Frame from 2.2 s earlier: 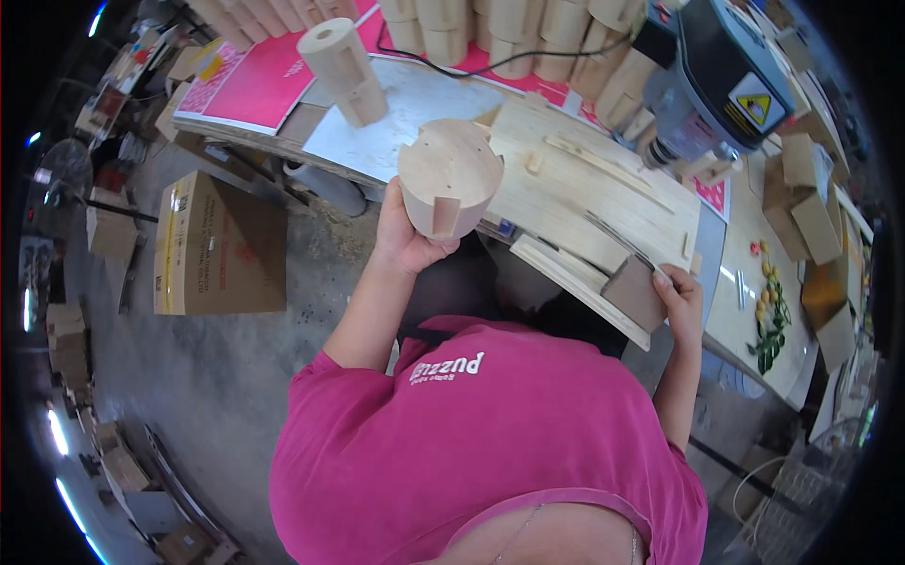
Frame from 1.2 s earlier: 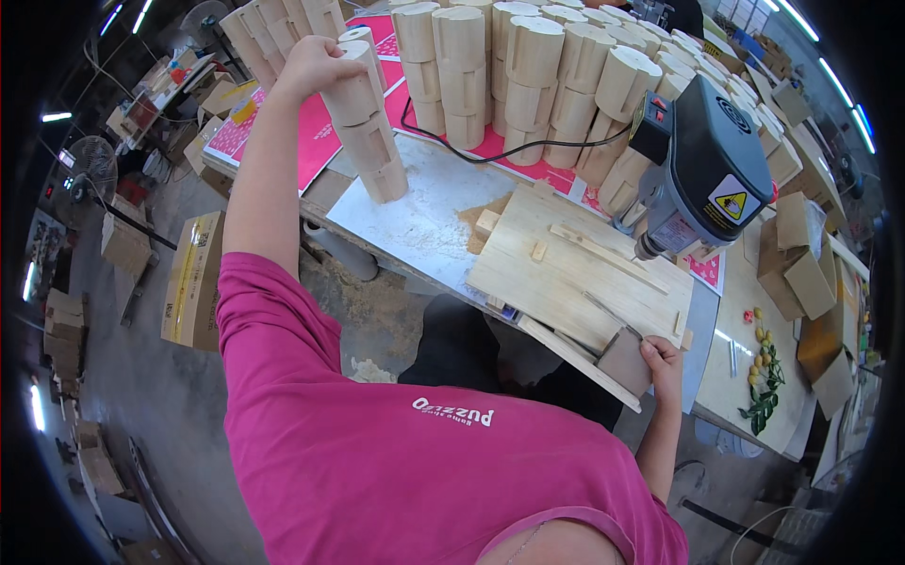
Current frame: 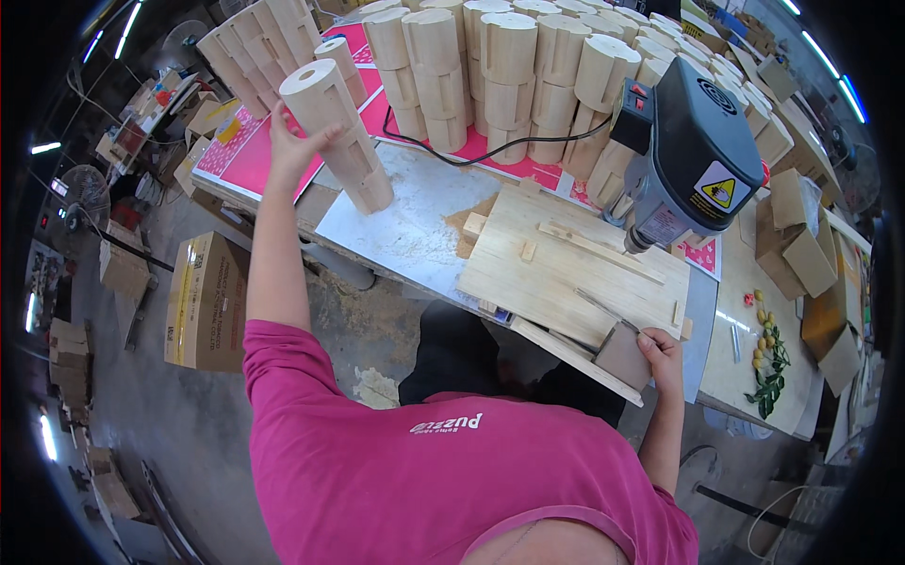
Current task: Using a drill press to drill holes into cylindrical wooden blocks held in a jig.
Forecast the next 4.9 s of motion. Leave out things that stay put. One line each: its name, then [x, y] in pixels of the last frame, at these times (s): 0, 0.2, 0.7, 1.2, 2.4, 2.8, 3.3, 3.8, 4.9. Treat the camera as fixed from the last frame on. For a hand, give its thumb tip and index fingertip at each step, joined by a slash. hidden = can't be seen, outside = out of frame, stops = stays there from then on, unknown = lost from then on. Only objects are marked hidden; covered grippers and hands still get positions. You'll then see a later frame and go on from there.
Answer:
grooved wooden cylinder: [320, 99] [320, 101] [324, 101] [301, 71] [309, 7] [303, 10] [308, 6] stops
grooved wooden cylinder: [351, 157] [349, 159] [347, 158] [330, 118] [328, 41] stops
wooden jig with metal guide: [597, 353] [598, 352] [601, 353] [602, 355] [605, 381] [604, 380] [603, 378] [603, 372] [615, 325]
left hand: [336, 127]/[281, 101] [358, 140]/[311, 114] [361, 135]/[321, 124] [342, 106]/[305, 99] [338, 20]/[302, 27] [330, 24]/[297, 34] [344, 21]/[297, 31] [390, 25]/[369, 9] [539, 325]/[544, 298]
right hand: [639, 338]/[638, 335] [639, 337]/[638, 334] [641, 338]/[640, 336] [643, 345]/[644, 344] [635, 377]/[639, 370] [636, 377]/[640, 370] [636, 368]/[636, 366] [636, 363]/[637, 361] [670, 307]/[675, 291]

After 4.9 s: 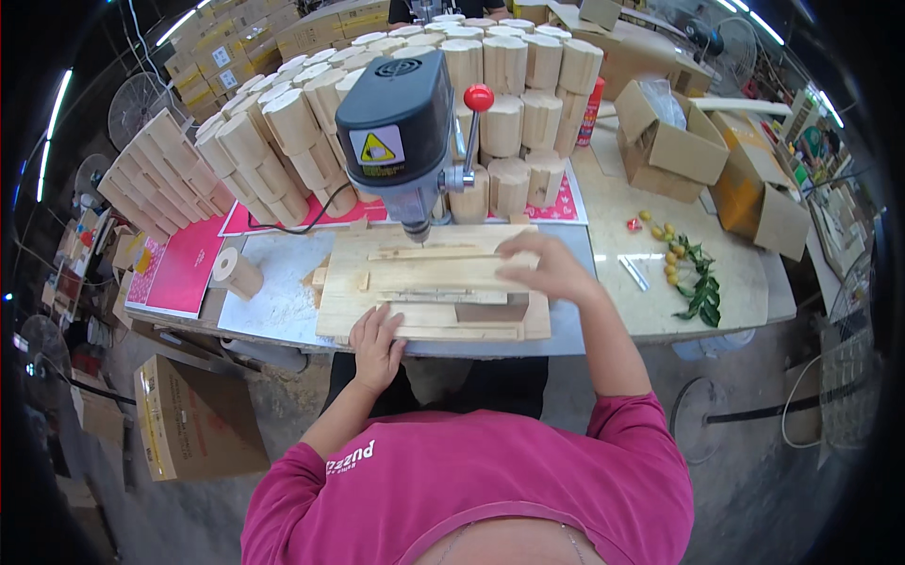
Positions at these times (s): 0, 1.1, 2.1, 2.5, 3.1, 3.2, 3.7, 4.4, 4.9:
wooden jig with metal guide: [464, 314] [464, 314] [459, 330] [468, 312] [472, 325] [472, 327] [471, 329] [490, 269] [474, 270]
grooved wooden cylinder: hidden [638, 178] [360, 329] [351, 314] [370, 325] [372, 325] [416, 326] [444, 266] [424, 265]
left hand: [405, 342]/[397, 316] [414, 338]/[405, 315] [334, 324]/[321, 290] [326, 296]/[321, 285] [350, 306]/[345, 291] [353, 307]/[344, 292] [402, 357]/[372, 309] [430, 303]/[409, 263] [402, 303]/[392, 269]
right hand: [505, 273]/[506, 255] [657, 193]/[660, 184] [451, 350]/[470, 297] [487, 301]/[487, 289] [493, 311]/[492, 297] [494, 312]/[492, 298] [495, 324]/[502, 297] [512, 269]/[533, 248] [509, 240]/[518, 203]

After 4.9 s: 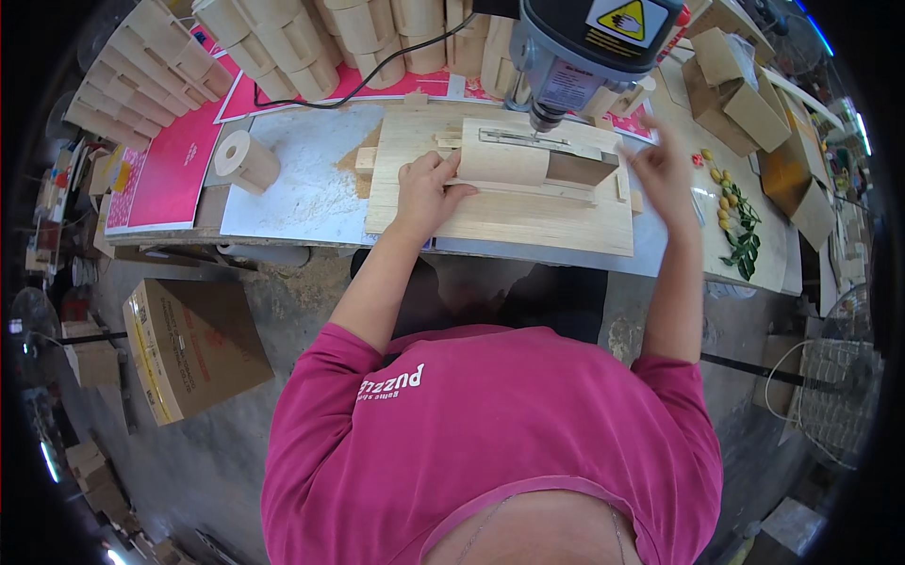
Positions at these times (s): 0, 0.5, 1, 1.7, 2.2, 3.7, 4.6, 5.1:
wooden jig with metal guide: [544, 167] [542, 168] [539, 168] [563, 170] [566, 164] [566, 171] [556, 254] [565, 260]
grooved wooden cylinder: [503, 154] [505, 153] [501, 155] [530, 155] [529, 152] [530, 158] [436, 234] [462, 239]
drill press feed lever with red knob: [682, 17] [697, 32] [653, 163] [683, 31] [683, 108] [680, 13] stops
left hand: [471, 194]/[462, 153] [473, 192]/[464, 153] [470, 192]/[460, 157] [494, 190]/[487, 156] [495, 192]/[483, 160] [510, 192]/[499, 165] [397, 197]/[406, 208] [432, 201]/[431, 218]
right hand: [623, 151]/[639, 116] outside/[679, 19] [640, 142]/[636, 128] outside/[664, 9] [671, 77]/[664, 80] [598, 174]/[605, 156] [611, 264]/[613, 242] [620, 268]/[622, 247]

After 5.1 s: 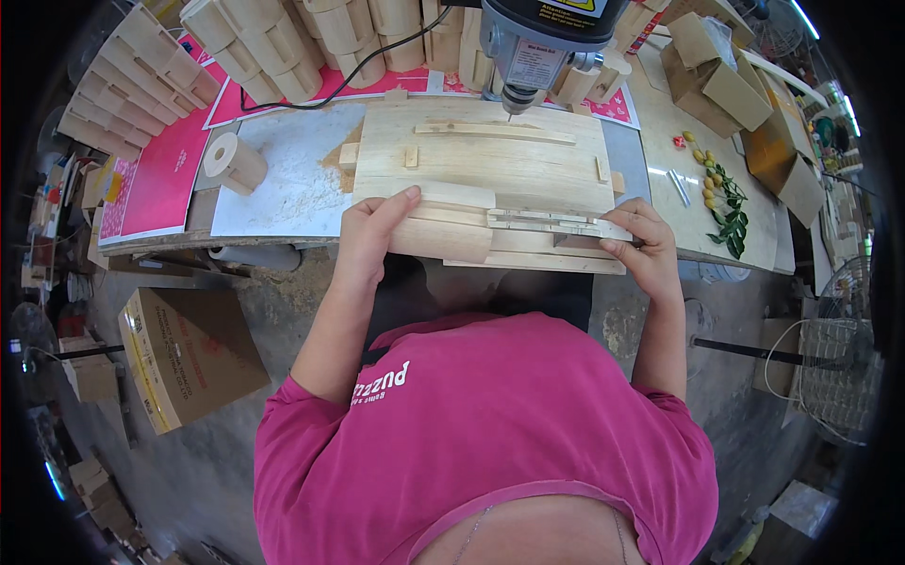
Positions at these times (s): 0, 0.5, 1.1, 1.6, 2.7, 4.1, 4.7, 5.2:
wooden jig with metal guide: [549, 243] [541, 198] [524, 151] [521, 152] [522, 153] [548, 157] [549, 155] [521, 146]
grooved wooden cylinder: [443, 223] [498, 182] [483, 140] [480, 140] [480, 142] [510, 146] [508, 146] [485, 142]
drill press feed lever with red knob: outside outside outside outside [626, 134] [619, 137] [660, 38] outside
left hand: [411, 188]/[412, 205] [480, 211]/[460, 178] [463, 182]/[441, 137] [455, 182]/[441, 142] [452, 182]/[442, 148] [481, 182]/[471, 146] [480, 180]/[468, 149] [469, 176]/[458, 161]
right hand: [601, 243]/[602, 223] [574, 199]/[576, 178] [549, 153]/[557, 126] [547, 152]/[556, 117] [609, 114]/[604, 114] [604, 121]/[600, 121] [632, 16]/[632, 25] [555, 127]/[557, 115]

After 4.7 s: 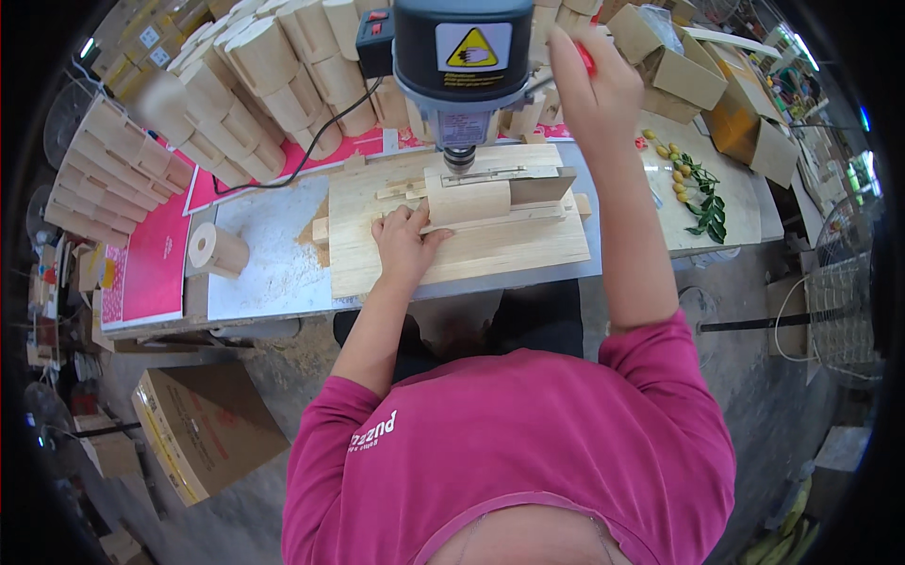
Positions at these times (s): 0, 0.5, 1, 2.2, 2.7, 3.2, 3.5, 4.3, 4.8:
wooden jig with metal guide: [509, 195] [480, 194] [501, 298] [502, 266] [497, 245] [490, 197] [485, 199] stops
grooved wooden cylinder: [468, 195] [446, 196] [320, 297] [405, 272] [452, 241] [449, 196] [444, 197] stops
drill press feed lever with red knob: [583, 59] [552, 13] [552, 13] [552, 13] [552, 13] [552, 13] [552, 13] [590, 127] [545, 189]
left hand: [447, 234]/[430, 206] [436, 233]/[423, 219] [293, 291]/[294, 273] [375, 251]/[377, 279] [435, 278]/[406, 239] [437, 238]/[408, 203] [427, 242]/[409, 207] stops
right hand: [549, 44]/[554, 52] [506, 170]/[508, 156] [514, 272]/[514, 256] [533, 254]/[528, 234] [533, 236]/[536, 210] [525, 196]/[543, 173] [521, 192]/[535, 166] [560, 102]/[566, 110] [528, 176]/[526, 174]

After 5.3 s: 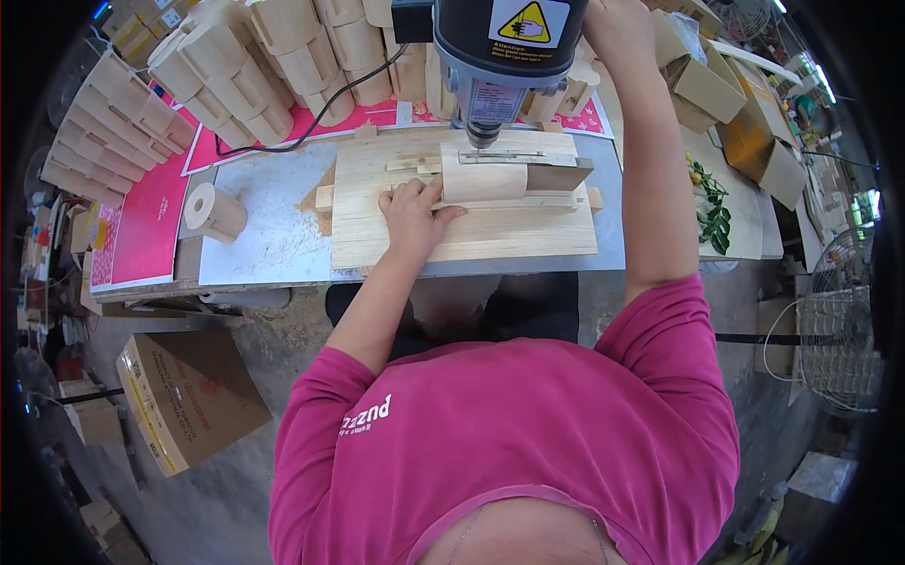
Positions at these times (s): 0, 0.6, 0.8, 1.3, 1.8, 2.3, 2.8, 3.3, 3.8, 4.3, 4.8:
wooden jig with metal guide: [525, 181] [524, 177] [505, 175] [483, 174] [482, 176] [509, 288] [497, 285] [497, 263] [495, 266] [495, 266] [484, 283]
grooved wooden cylinder: [484, 172] [484, 171] [464, 174] [456, 175] [448, 174] [378, 267] [310, 258] [264, 256] [174, 200] [184, 194] [183, 193]
drill press feed lever with red knob: [605, 17] [574, 174] [549, 172] [599, 5] outside stops
left hand: [457, 211]/[442, 183] [458, 211]/[442, 182] [446, 214]/[430, 190] [444, 212]/[431, 193] [440, 208]/[429, 192] [359, 283]/[346, 264] [257, 266]/[297, 240] [215, 260]/[241, 228] [175, 181]/[157, 193] [190, 181]/[169, 184] [184, 172]/[161, 184]
right hand: outside [554, 159]/[552, 158] [524, 168]/[529, 158] outside/[564, 6] [510, 163]/[521, 159] [541, 258]/[539, 245] [517, 249]/[519, 247] [514, 230]/[517, 232] [514, 232]/[515, 231] [513, 234]/[515, 233] [514, 260]/[518, 251]

